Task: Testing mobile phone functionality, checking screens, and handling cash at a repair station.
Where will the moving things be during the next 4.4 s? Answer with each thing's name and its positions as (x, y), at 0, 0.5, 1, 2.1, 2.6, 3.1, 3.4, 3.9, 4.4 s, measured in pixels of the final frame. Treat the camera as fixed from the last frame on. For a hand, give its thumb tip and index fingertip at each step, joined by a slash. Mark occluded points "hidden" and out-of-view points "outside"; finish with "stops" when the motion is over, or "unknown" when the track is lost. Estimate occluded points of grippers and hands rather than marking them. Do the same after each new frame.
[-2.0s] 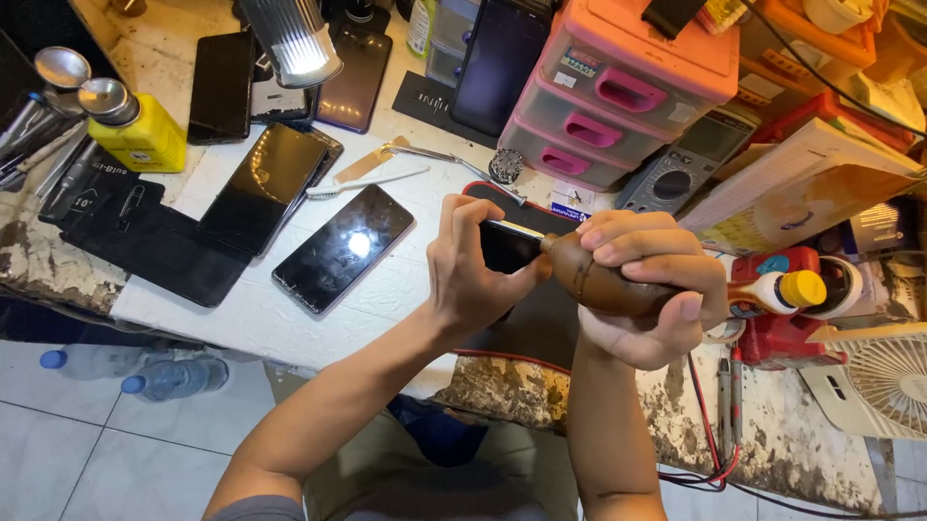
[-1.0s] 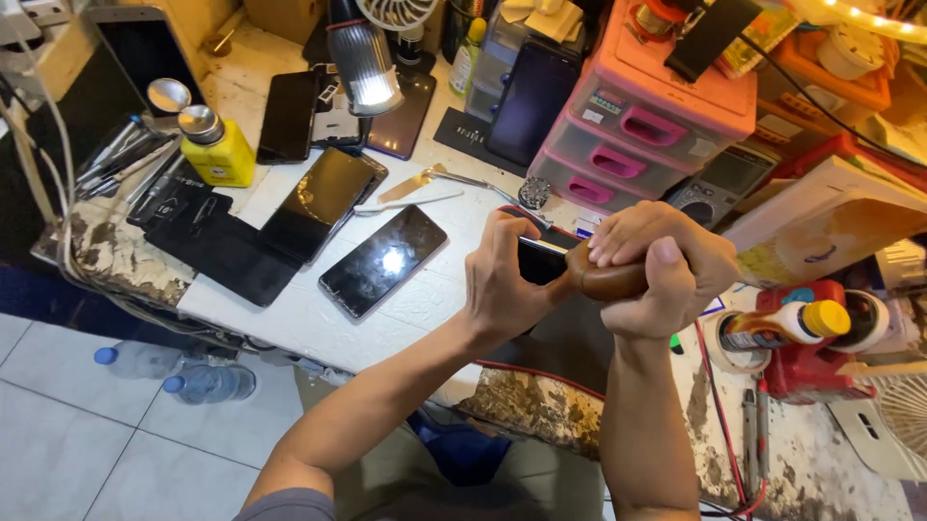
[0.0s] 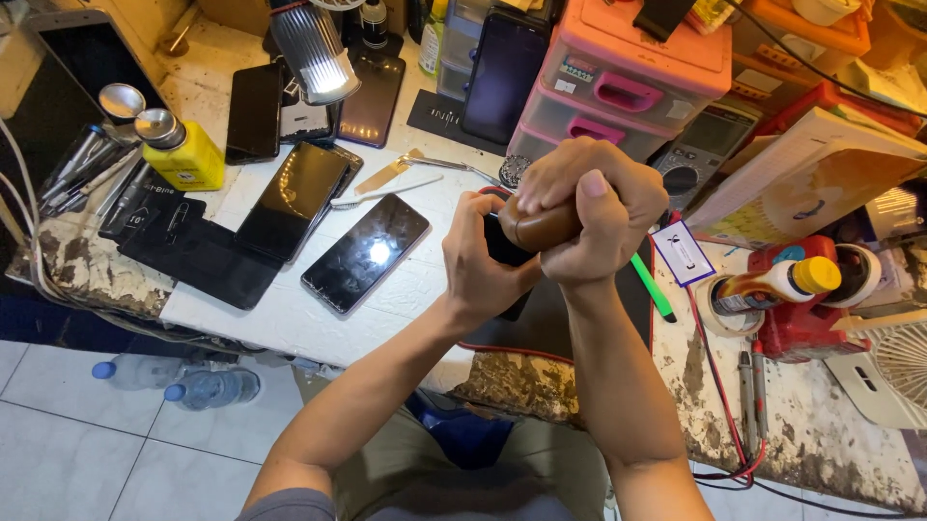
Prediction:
black phone with blue edge: (505, 246) (508, 245) (504, 243) (472, 232) (484, 228) (478, 209) (427, 201) (405, 201) (425, 208)
brown rubber air blower: (542, 223) (537, 219) (555, 232) (591, 241) stops
left hand: (543, 239)/(503, 213) (548, 237)/(506, 212) (557, 249)/(499, 214) (494, 213)/(445, 199) (459, 187)/(477, 173) (427, 179)/(473, 157) (413, 218)/(412, 163) (429, 240)/(388, 165) (414, 236)/(395, 173)
right hand: (585, 174)/(549, 210) (577, 163)/(540, 203) (585, 175)/(560, 218) (510, 271)/(499, 251) (508, 232)/(519, 256) (524, 195)/(508, 153) (432, 252)/(424, 146) (422, 260)/(386, 168) (432, 256)/(400, 172)

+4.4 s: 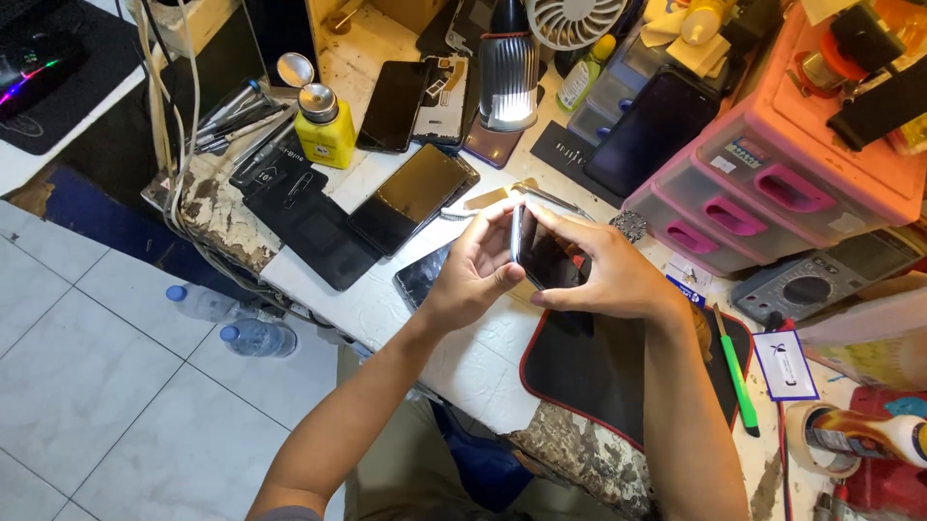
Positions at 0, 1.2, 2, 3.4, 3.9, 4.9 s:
black phone with blue edge: (542, 250) (588, 330) (619, 348) (634, 358) stops
white cleaning toothbrush: (461, 214) (461, 214) (510, 205) (584, 317) (558, 295) (559, 292)
left hand: (527, 277)/(519, 205) (481, 233)/(496, 252) (506, 206)/(503, 200) (615, 328)/(617, 319) (622, 324)/(624, 318) (619, 321)/(617, 315)
right hand: (534, 300)/(525, 206) (583, 375)/(583, 293) (614, 395)/(616, 306) (616, 398)/(637, 304) stops

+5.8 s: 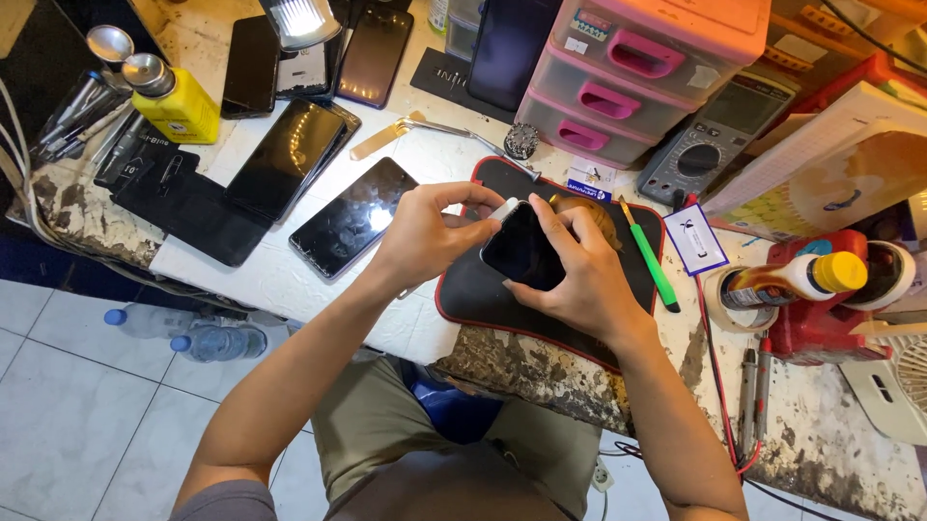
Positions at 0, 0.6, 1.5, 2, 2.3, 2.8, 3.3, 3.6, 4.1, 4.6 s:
black phone with blue edge: (523, 249) (515, 249) (522, 244) (517, 245) (516, 245) (518, 244) (503, 249) (474, 236) (424, 240) (431, 254)
brown rubber air blower: (588, 219) (588, 219) (588, 219) (588, 219) (588, 219) (588, 219) (588, 219) (588, 219) (574, 212) (548, 168)
white cleaning toothbrush: (461, 246) (463, 238) (465, 232) (466, 231) (469, 230) (464, 233) (301, 176) (321, 201) stops
left hand: (492, 231)/(499, 202) (494, 220)/(500, 196) (492, 223)/(498, 198) (493, 216)/(500, 195) (499, 214)/(504, 191) (491, 223)/(497, 198) (336, 152)/(337, 145) (400, 234)/(426, 164) (427, 241)/(463, 180) (439, 243)/(468, 258)
right hand: (510, 282)/(533, 198) (504, 282)/(528, 201) (507, 277)/(536, 198) (505, 278)/(531, 199) (505, 278)/(531, 199) (506, 276)/(534, 196) (481, 278)/(515, 187) (443, 277)/(480, 171) (508, 202)/(547, 166) (569, 111)/(527, 151)

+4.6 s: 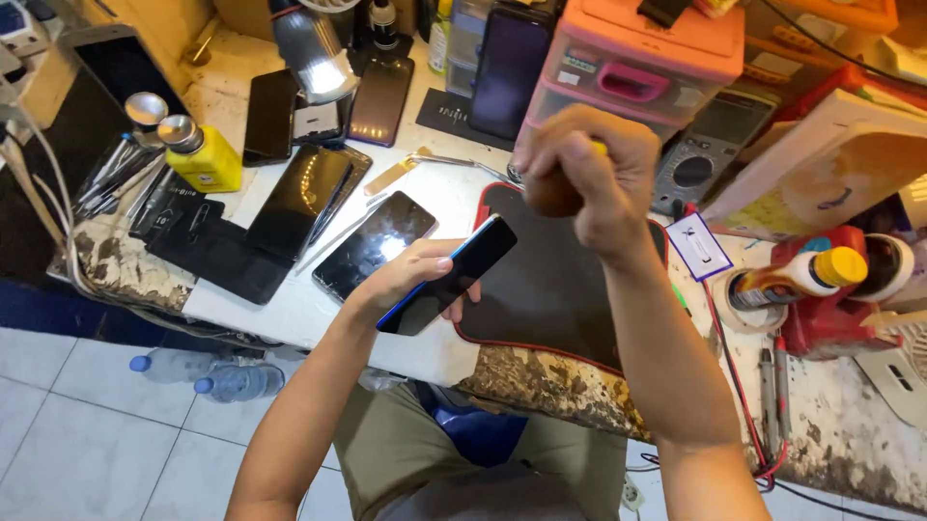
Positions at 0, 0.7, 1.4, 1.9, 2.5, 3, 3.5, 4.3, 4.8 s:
black phone with blue edge: (449, 275) (453, 271) (485, 278) (487, 290) (486, 281) stops
brown rubber air blower: (553, 188) (521, 208) (579, 221) (581, 234) (583, 250) stops
dark phone with blue-tinted screen: (508, 72) (508, 72) (508, 72) (508, 72) (508, 72) (499, 82) (503, 78) (356, 93) (345, 95)
disassembled phone with exposed internals: hidden hidden hidden hidden hidden hidden hidden (465, 86) (460, 147)
left hand: (456, 264)/(483, 277) (457, 260)/(489, 263) (470, 221)/(462, 270) (445, 227)/(440, 258) (448, 38)/(451, 32) (466, 61)/(475, 40) (464, 55)/(468, 54) (308, 86)/(322, 83) (295, 89)/(308, 85)
right hand: (570, 137)/(534, 175) (513, 155)/(518, 205) (556, 225)/(562, 218) (464, 233)/(469, 230) (541, 60)/(557, 66) (581, 47)/(593, 67) (545, 50)/(550, 60) (474, 69)/(478, 48) (422, 193)/(436, 169)

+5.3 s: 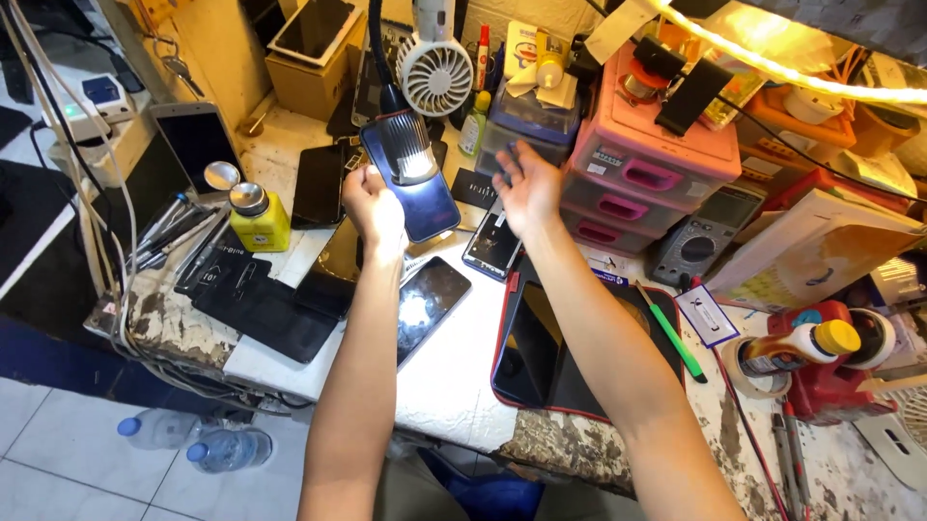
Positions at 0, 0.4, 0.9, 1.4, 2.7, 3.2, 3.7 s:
dark phone with blue-tinted screen: (411, 175) (408, 176) (403, 181) (406, 181) (446, 194) (518, 189) (533, 196)
small translucent drawer with blue handle: (514, 152) (512, 189) (504, 196) stops
folded green banknotes: hidden (519, 175) (501, 174) (540, 150) (563, 277) (556, 281) (554, 290)
left hand: (369, 169)/(380, 165) (367, 169)/(377, 167) (363, 173)/(370, 172) (363, 173)/(373, 169) (424, 173)/(427, 178) (493, 162)/(496, 165) (502, 211)/(498, 193)
right hand: (522, 156)/(519, 139) (517, 225)/(490, 200) (511, 184)/(501, 166) (559, 122)/(535, 126) (521, 248)/(534, 269) (543, 232)/(536, 243) (561, 258)/(531, 250)

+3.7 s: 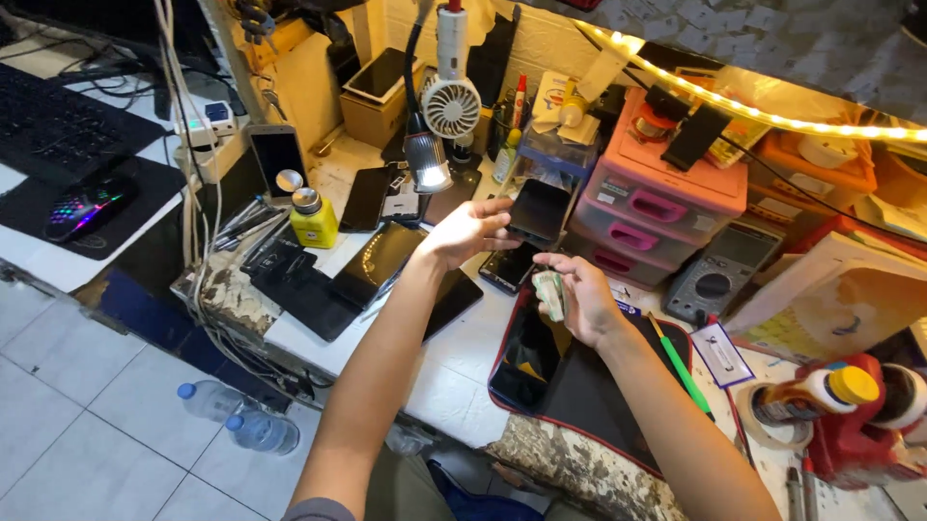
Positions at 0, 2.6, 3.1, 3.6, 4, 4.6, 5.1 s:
dark phone with blue-tinted screen: (539, 211) (539, 211) (539, 211) (539, 211) (539, 211) (538, 206) (566, 234)
bunch of blue and pink banknotes: hidden outside outside (434, 294) (528, 298) (454, 235) (493, 205)
left hand: (508, 219)/(510, 206) (9, 57)/(54, 74) (34, 115)/(72, 109) (419, 284)/(425, 272) (510, 285)/(525, 283) (440, 232)/(449, 224) (477, 185)/(480, 184)

